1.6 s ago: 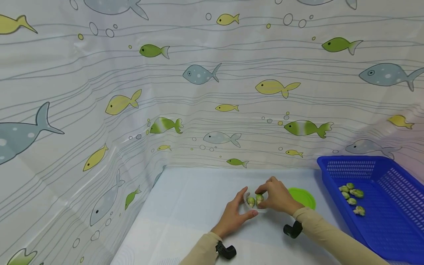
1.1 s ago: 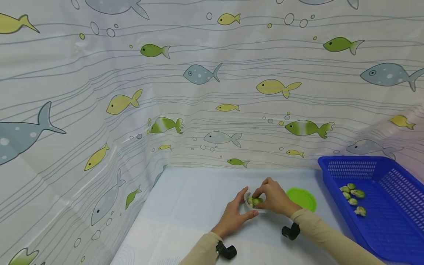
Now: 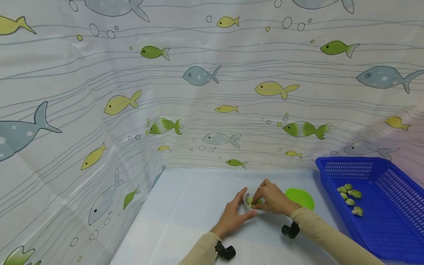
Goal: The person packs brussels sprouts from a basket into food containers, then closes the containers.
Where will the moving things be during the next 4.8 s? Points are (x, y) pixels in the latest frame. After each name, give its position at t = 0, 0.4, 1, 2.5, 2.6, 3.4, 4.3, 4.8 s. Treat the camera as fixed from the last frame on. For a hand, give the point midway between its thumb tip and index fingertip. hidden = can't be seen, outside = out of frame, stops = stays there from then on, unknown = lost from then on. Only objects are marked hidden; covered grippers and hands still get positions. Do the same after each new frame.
right hand: (249, 207) (249, 208) (267, 189) (354, 192) (354, 192) (351, 190) (354, 192) unknown

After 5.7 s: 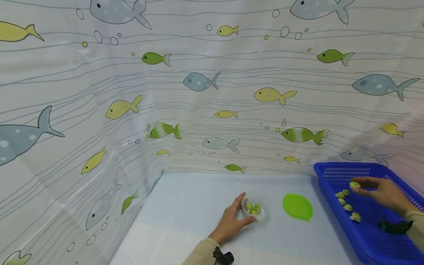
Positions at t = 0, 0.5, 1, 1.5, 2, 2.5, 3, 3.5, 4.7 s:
large green brussels sprout: (355, 185) (336, 180) (313, 180) (297, 185) (279, 191) (265, 198) (262, 203) (261, 205) (260, 207)
right hand: (351, 184) (332, 181) (308, 180) (292, 185) (273, 193) (259, 200) (256, 205) (255, 207) (255, 210)

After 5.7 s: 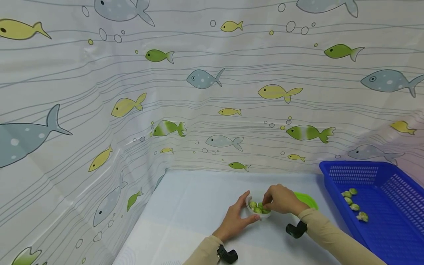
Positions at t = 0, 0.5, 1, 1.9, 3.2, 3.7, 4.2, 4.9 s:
pale leafy brussels sprout: (362, 216) (362, 216) (362, 216) (362, 216) (363, 216) (363, 215) (362, 207) (359, 197)
right hand: (260, 210) (262, 204) (286, 190) (355, 199) (361, 222) (358, 220) unknown

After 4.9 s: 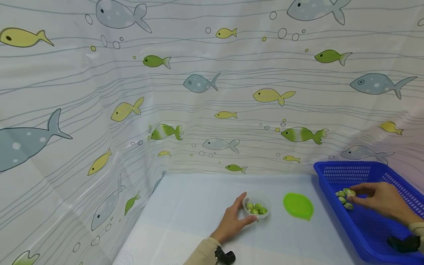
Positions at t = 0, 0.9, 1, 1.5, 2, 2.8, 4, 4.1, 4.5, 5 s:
pale leafy brussels sprout: (351, 195) (317, 187) (312, 188) (286, 195) (269, 195) (256, 198) stops
right hand: (347, 196) (315, 189) (309, 190) (284, 197) (266, 198) (251, 200) stops

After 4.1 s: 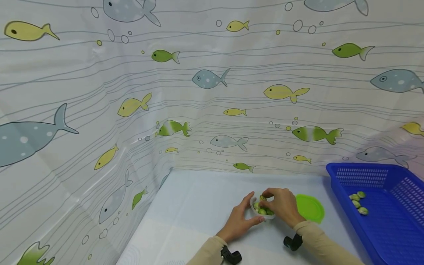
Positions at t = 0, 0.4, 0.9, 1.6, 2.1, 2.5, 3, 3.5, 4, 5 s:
right hand: (258, 200) (259, 200) (259, 201) (260, 201) (279, 190) (314, 184) (352, 188) (367, 207) (367, 217) (364, 218)

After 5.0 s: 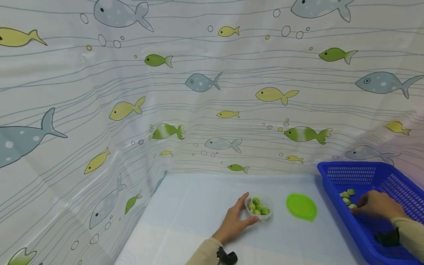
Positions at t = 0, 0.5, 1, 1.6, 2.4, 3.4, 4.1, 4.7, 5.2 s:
small light green brussels sprout: (353, 207) (352, 206) (355, 201) (357, 195) (339, 189) (320, 184) (290, 191) (274, 196) (267, 200)

